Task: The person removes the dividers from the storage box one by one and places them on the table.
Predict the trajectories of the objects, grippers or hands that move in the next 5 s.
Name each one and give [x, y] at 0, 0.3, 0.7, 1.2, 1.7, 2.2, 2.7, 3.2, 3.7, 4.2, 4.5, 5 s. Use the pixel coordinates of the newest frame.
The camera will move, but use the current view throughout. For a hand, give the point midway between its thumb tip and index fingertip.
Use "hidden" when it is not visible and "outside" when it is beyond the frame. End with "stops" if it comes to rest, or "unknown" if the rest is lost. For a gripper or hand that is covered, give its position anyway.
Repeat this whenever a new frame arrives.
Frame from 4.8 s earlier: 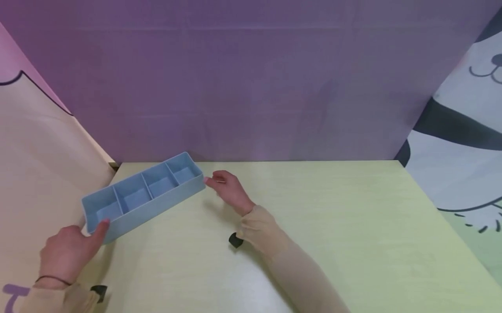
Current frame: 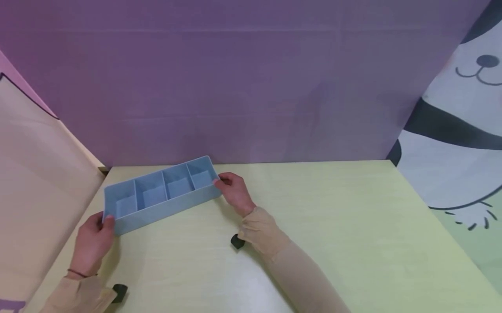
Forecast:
blue plastic storage box: [163, 196] [166, 194] [170, 194] [176, 192] [180, 191] [182, 192] [186, 192] [191, 192] [196, 191] [202, 190] [206, 191] [211, 190]
blue plastic divider: [190, 177] [194, 176] [197, 176] [202, 175] [207, 176] [209, 176] [213, 176] [218, 176] [223, 176] [228, 177] [232, 177] [237, 177]
left hand: [107, 215] [110, 214] [116, 211] [123, 208] [128, 207] [129, 206] [135, 205] [140, 204] [145, 202] [151, 201] [156, 200] [160, 198]
right hand: [217, 178] [220, 178] [224, 178] [229, 178] [234, 178] [236, 179] [240, 179] [244, 179] [250, 180] [255, 182] [259, 182] [263, 184]

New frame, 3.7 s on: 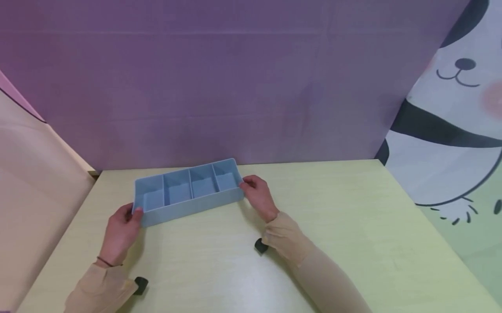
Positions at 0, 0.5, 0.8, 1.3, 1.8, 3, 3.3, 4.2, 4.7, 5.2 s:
blue plastic storage box: [189, 193] [195, 192] [199, 192] [204, 192] [206, 192] [218, 189] [222, 189] [230, 189] [235, 190] [239, 190]
blue plastic divider: [216, 177] [221, 178] [225, 178] [230, 178] [233, 179] [244, 178] [247, 178] [256, 179] [261, 179] [265, 180]
left hand: [137, 205] [143, 204] [148, 203] [152, 201] [156, 200] [168, 197] [172, 197] [182, 195] [187, 195] [191, 195]
right hand: [242, 181] [248, 182] [252, 183] [256, 184] [259, 185] [270, 185] [274, 185] [282, 187] [287, 188] [292, 187]

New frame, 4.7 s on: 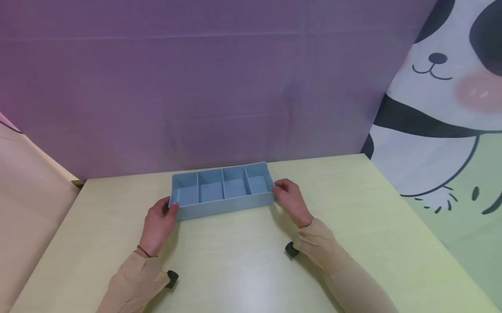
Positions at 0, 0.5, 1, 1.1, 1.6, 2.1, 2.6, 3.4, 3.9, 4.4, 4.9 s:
blue plastic storage box: [223, 191] [227, 191] [232, 191] stops
blue plastic divider: [248, 180] [252, 181] [257, 181] stops
left hand: [174, 199] [178, 199] [182, 198] stops
right hand: [275, 187] [280, 186] [284, 185] [285, 185] [286, 184] [287, 184] [286, 184] [282, 178] [279, 175] [274, 175] [268, 177]

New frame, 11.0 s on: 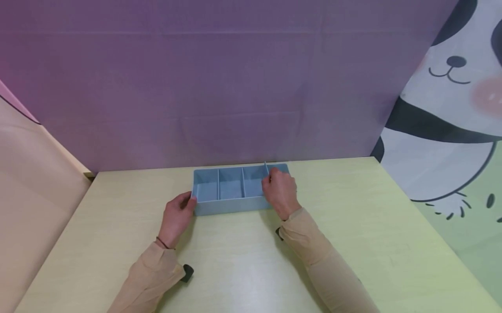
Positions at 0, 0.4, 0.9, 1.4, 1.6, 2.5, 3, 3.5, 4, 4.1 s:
right hand: [271, 181] [271, 179] [272, 178] [272, 178] [272, 178] [274, 176] [274, 174] stops

